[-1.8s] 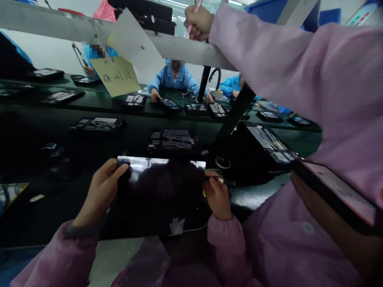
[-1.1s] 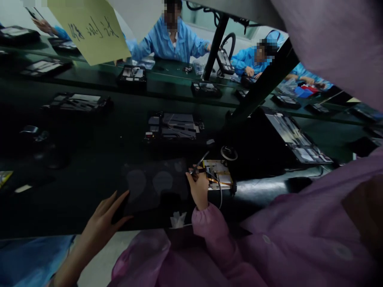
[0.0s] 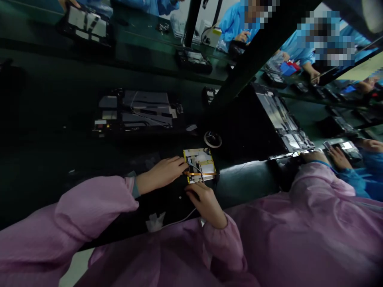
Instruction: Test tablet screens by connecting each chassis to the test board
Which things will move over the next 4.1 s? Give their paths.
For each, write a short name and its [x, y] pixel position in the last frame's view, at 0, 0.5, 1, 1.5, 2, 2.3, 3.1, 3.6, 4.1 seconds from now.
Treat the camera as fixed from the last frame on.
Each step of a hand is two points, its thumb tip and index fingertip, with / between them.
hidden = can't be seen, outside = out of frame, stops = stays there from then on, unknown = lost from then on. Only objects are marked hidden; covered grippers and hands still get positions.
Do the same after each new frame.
left hand: [180, 172]/[186, 170] [184, 166]/[184, 168] [183, 167]/[185, 170] [184, 167]/[184, 170] [185, 167]/[184, 169] [184, 167]/[184, 170] [183, 167]/[183, 170] [185, 167]/[185, 168] [189, 177]/[192, 167]
right hand: [192, 187]/[186, 187] [195, 166]/[189, 157] [194, 166]/[187, 158] [194, 166]/[188, 158] [194, 165]/[188, 158] [193, 167]/[188, 159] [192, 172]/[186, 168] [196, 172]/[190, 167] [214, 180]/[210, 177]

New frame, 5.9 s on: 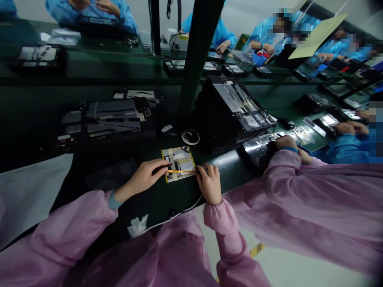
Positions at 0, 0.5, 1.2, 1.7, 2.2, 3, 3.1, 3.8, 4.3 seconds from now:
black tablet screen: [111, 177] [111, 177] [111, 177] [111, 177] [111, 177] [111, 177] [111, 177] [111, 177] [109, 189]
left hand: [167, 167]/[171, 164] [169, 167]/[170, 171] [166, 164]/[168, 165] [166, 166]/[166, 168] [165, 165]/[165, 168] [166, 166]/[167, 168] [167, 167]/[168, 166] [59, 242]/[61, 229] [40, 220]/[43, 206]
right hand: [200, 175]/[199, 168] [191, 168]/[191, 169] [171, 161]/[169, 163] [172, 164]/[169, 166] [171, 165]/[170, 168] [173, 161]/[169, 163] [178, 156]/[173, 158] [182, 154]/[177, 152] [141, 199]/[127, 195]

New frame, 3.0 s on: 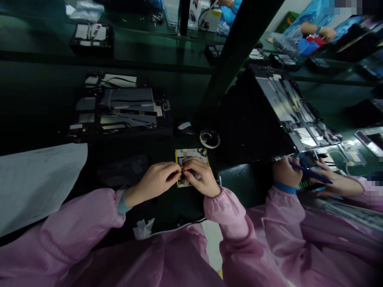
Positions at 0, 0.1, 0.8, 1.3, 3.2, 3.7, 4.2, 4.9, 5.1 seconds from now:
black tablet screen: [122, 175] [122, 175] [122, 175] [119, 183] stops
blue pen: [311, 172] [311, 172] [311, 172] [311, 172] [313, 178] [236, 238] [222, 182] [190, 105] [203, 104]
left hand: [180, 173]/[180, 175] [180, 175]/[181, 172] [64, 239]/[68, 226] [51, 210]/[57, 193] unknown
right hand: [188, 169]/[184, 171] [194, 164]/[188, 165] [198, 159]/[193, 155] [148, 210]/[134, 203] [337, 181]/[326, 182] [281, 277]/[270, 263] [177, 184]/[171, 187] [159, 106]/[165, 117] [168, 96]/[174, 110]

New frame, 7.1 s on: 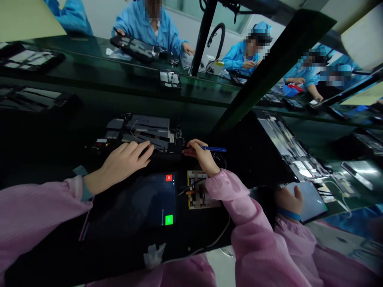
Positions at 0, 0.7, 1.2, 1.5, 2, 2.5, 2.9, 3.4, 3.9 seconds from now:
blue pen: [208, 148] [196, 145] [199, 144] [199, 152] [199, 149] [207, 140] [191, 146] [199, 142] [216, 241]
stack of black tablet chassis: [141, 134] [136, 130] [139, 129] [143, 135] [142, 134] [137, 127] [138, 126] [141, 129] [136, 136]
left hand: [147, 158]/[156, 149] [142, 149]/[143, 134] [147, 149]/[147, 135] [151, 162]/[159, 149] [157, 161]/[161, 144] [154, 156]/[148, 134] [157, 154]/[149, 132] [157, 157]/[154, 137] [94, 208]/[95, 192]
right hand: [189, 143]/[188, 146] [179, 145]/[180, 151] [181, 143]/[183, 150] [189, 147]/[186, 144] [188, 147]/[186, 144] [191, 140]/[190, 142] [178, 153]/[179, 153] [184, 151]/[184, 152] [197, 219]/[190, 214]

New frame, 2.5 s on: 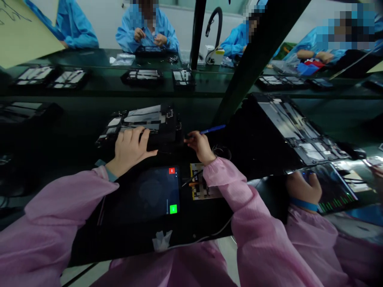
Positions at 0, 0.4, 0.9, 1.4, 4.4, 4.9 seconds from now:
blue pen: [206, 132] [192, 139] [199, 135] [216, 227] [225, 199] [246, 195]
left hand: [156, 151]/[148, 130] [158, 149]/[149, 128] [159, 151]/[154, 133] [106, 198]/[107, 185] unknown
right hand: [190, 133]/[189, 135] [180, 147]/[180, 147] [185, 145]/[185, 145] [198, 207]/[191, 202] [201, 203]/[208, 222] [226, 187]/[224, 207]

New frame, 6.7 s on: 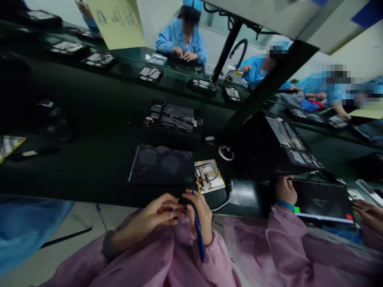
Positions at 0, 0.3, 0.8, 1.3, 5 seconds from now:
blue pen: [198, 227] [172, 214] [175, 209] [176, 208] hidden
left hand: [176, 212]/[177, 203] [155, 211]/[160, 205] [151, 194]/[159, 194] [152, 194]/[155, 198] unknown
right hand: [190, 203]/[184, 195] [166, 192]/[161, 185] [169, 190]/[164, 185] [172, 189]/[167, 184] [211, 175]/[205, 170]

